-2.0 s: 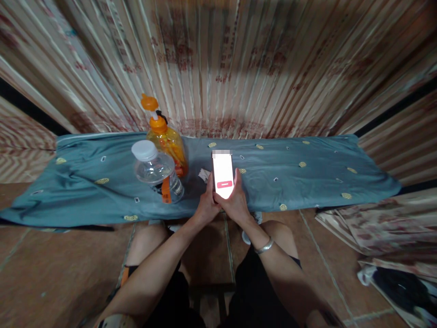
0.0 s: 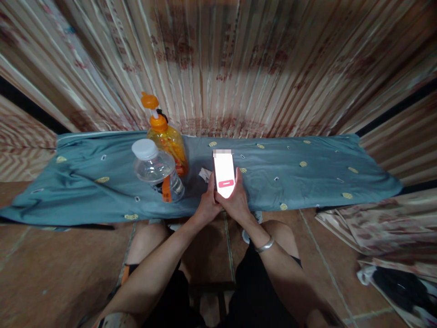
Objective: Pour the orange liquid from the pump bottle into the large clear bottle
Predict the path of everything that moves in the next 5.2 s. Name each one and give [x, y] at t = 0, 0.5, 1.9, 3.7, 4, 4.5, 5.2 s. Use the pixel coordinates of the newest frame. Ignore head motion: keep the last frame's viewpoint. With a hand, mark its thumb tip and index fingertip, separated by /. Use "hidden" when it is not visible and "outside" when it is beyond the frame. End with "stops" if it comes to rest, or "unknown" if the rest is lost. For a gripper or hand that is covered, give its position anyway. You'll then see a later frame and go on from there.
smartphone: [224, 173] [225, 172] [234, 170] [330, 171] [331, 177] stops
left hand: [224, 201]/[212, 171] [225, 202]/[213, 171] [228, 203]/[218, 172] [219, 201]/[207, 173] [218, 208]/[215, 185] [120, 312]/[126, 281] [108, 221]/[106, 208]
right hand: [215, 192]/[238, 167] [216, 192]/[238, 167] [226, 189]/[250, 165] [321, 180]/[346, 175] [300, 198]/[310, 187] [276, 261]/[269, 252] [205, 189]/[203, 173]

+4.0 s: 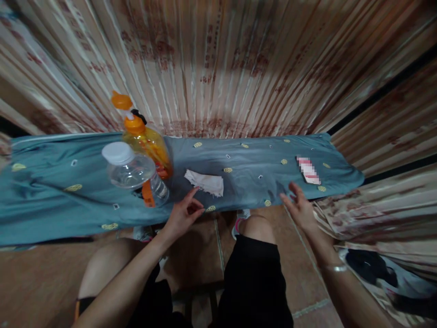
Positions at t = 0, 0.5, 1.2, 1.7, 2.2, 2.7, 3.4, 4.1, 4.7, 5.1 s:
large clear plastic bottle: [139, 178] [139, 178] [139, 178] [144, 179] [150, 180] [161, 179] stops
white bottle cap: [117, 153] [117, 153] [117, 153] [128, 154] [140, 159] [154, 158] [155, 157] [131, 158] [127, 156] [124, 158]
white cloth: [206, 182] [206, 182] [206, 182] [206, 182] [203, 181] [214, 180] [196, 190] stops
left hand: [204, 210]/[201, 187] outside/[103, 299] [80, 235]/[77, 221] [163, 192]/[119, 163] [164, 192]/[143, 173] [173, 194]/[155, 173] stops
right hand: [281, 194]/[290, 183] [261, 256]/[255, 248] [188, 192]/[185, 176] [120, 136]/[118, 121] [215, 186]/[213, 179] [223, 171]/[222, 165] [188, 167]/[186, 158] [134, 162]/[160, 156] [135, 162]/[160, 154] [134, 165]/[151, 155]

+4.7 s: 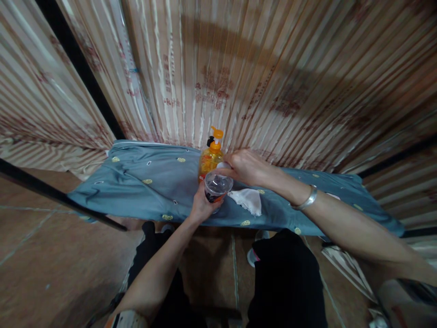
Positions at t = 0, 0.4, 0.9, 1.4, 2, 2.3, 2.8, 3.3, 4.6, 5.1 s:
white bottle cap: [223, 167] [223, 167] [223, 167] [222, 168] [223, 169] [222, 168] [223, 169] [224, 169] [283, 200] [293, 210]
right hand: [216, 171]/[228, 168] [215, 172]/[222, 167] [216, 170]/[223, 166] [219, 174]/[222, 170] [220, 176]/[217, 167] [219, 174]/[219, 171] [220, 176]/[216, 167] [218, 177]/[214, 164] [275, 201]/[279, 197] [290, 210]/[294, 209]

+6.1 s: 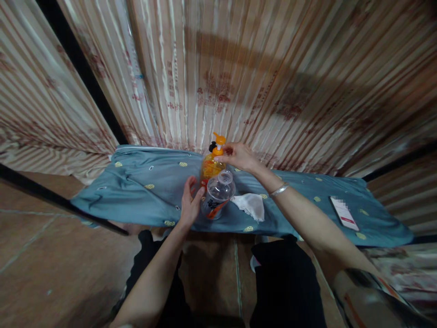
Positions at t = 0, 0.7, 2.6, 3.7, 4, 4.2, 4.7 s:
orange soap bottle: [212, 165] [246, 168] [260, 202] [254, 203] stops
orange pump head with tube: [219, 146] [263, 142] [280, 181] stops
left hand: [203, 187]/[195, 177] [199, 196]/[191, 184] unknown
right hand: [215, 159]/[219, 153] [251, 154]/[256, 150] [265, 194]/[268, 182] [270, 196]/[266, 186] [269, 195]/[265, 183] stops

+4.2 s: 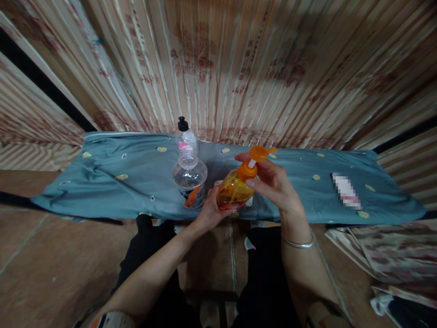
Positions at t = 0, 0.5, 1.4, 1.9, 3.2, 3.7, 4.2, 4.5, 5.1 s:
orange soap bottle: [235, 189] [234, 188] [235, 189] [242, 189] [236, 188] [235, 187] [235, 186] [235, 186] [272, 179]
orange pump head with tube: [253, 161] [252, 160] [253, 161] [255, 161] outside [263, 160] [265, 164] [266, 164] hidden
right hand: [241, 182]/[238, 164] [239, 181]/[240, 163] [240, 181]/[239, 164] [250, 178]/[238, 164] [388, 128]/[423, 100] [266, 163]/[259, 156] [274, 170]/[271, 157] [259, 188]/[258, 174] [253, 191]/[262, 181]

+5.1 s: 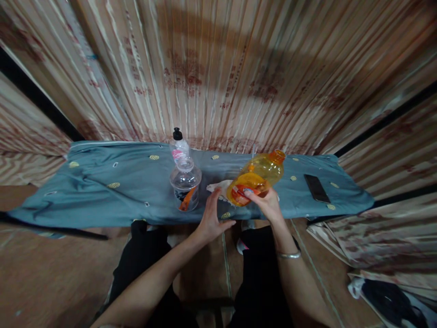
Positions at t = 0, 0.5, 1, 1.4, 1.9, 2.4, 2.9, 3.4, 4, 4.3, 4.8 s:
large clear plastic bottle: [186, 186] [186, 186] [186, 184] [186, 184] [198, 186] [207, 183] [199, 176] [184, 177] [193, 182] stops
orange soap bottle: [256, 179] [240, 174] [240, 175] [240, 175] [244, 167] [244, 167] [244, 167] [239, 174] [234, 174] stops
left hand: [234, 222]/[223, 191] [192, 224]/[189, 214] [197, 207]/[177, 187] [196, 205]/[181, 191] [204, 210]/[190, 191] [197, 208]/[186, 184] [173, 186]/[190, 187] [161, 184]/[175, 185] [170, 191]/[179, 191] [170, 190]/[176, 191] [170, 191]/[174, 191]
right hand: [242, 191]/[248, 183] [230, 184]/[242, 178] [230, 186]/[241, 181] [229, 188]/[242, 180] [230, 196]/[254, 169] [192, 193]/[216, 159] [188, 189]/[219, 148] [239, 183]/[244, 163] [224, 183]/[235, 173] stops

